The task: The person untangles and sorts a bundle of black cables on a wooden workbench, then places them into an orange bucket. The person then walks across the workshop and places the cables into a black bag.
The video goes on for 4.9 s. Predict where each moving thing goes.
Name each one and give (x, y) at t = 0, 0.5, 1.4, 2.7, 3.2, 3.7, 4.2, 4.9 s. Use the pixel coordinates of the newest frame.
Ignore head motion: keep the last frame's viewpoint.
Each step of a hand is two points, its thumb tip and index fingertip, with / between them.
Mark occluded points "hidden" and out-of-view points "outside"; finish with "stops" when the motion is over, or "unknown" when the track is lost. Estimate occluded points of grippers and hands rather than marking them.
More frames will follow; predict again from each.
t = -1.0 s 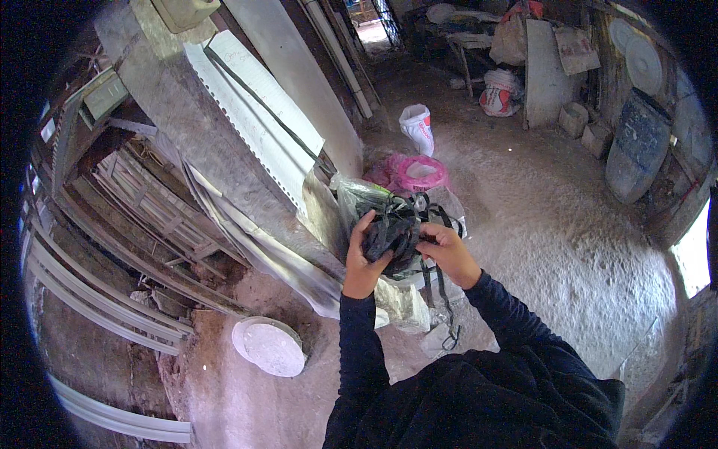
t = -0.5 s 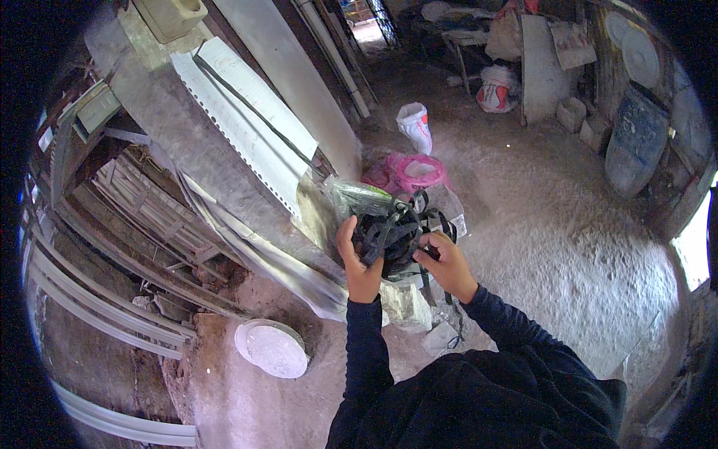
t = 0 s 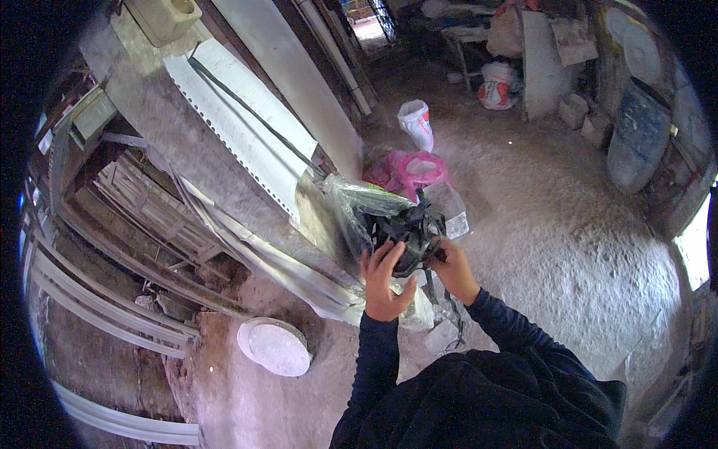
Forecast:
tangled bundle of black straps: (404, 238) (406, 238) (389, 245) (389, 236) (387, 233) (391, 236) stops
left hand: (413, 276)/(401, 245) (438, 270)/(397, 228) (352, 255)/(339, 240) (344, 233)/(338, 225) (344, 231)/(332, 226) (343, 235)/(327, 229) stops
right hand: (424, 260)/(423, 246) (423, 261)/(425, 252) (440, 250)/(434, 246) (588, 293)/(582, 284) (571, 289)/(565, 289) (421, 290)/(424, 270) (479, 288)/(489, 284) (639, 308)/(636, 304)

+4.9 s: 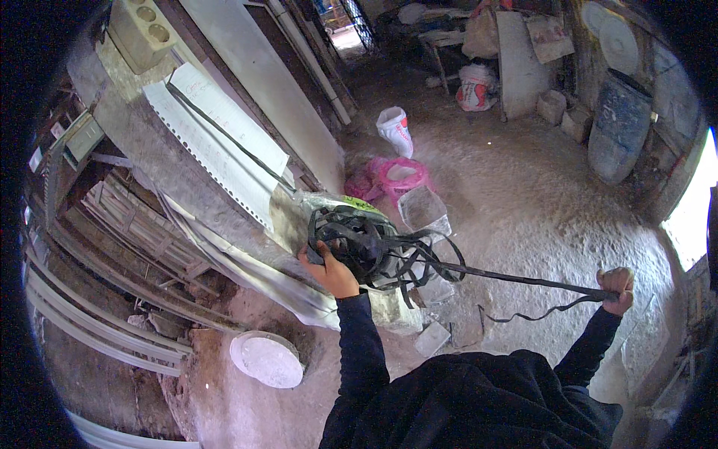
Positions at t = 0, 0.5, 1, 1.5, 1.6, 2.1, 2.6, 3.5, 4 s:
tangled bundle of black straps: (361, 245) (363, 243) (370, 240) (376, 236) (374, 237) (367, 233) (365, 234) (362, 242) (373, 246)
left hand: (317, 241)/(305, 242) (321, 239)/(309, 241) (334, 252)/(326, 221) (412, 266)/(386, 220) (397, 263)/(402, 226) (369, 224)/(358, 218) (351, 207)/(338, 207) (335, 221)/(323, 214) (361, 245)/(353, 242)
right hand: (623, 294)/(621, 291) (561, 298)/(559, 287) (415, 282)/(421, 256) (412, 275)/(411, 262) (415, 278)/(411, 264) (460, 255)/(456, 243) (502, 241)/(495, 216) (617, 202)/(616, 198) (543, 255)/(541, 237)

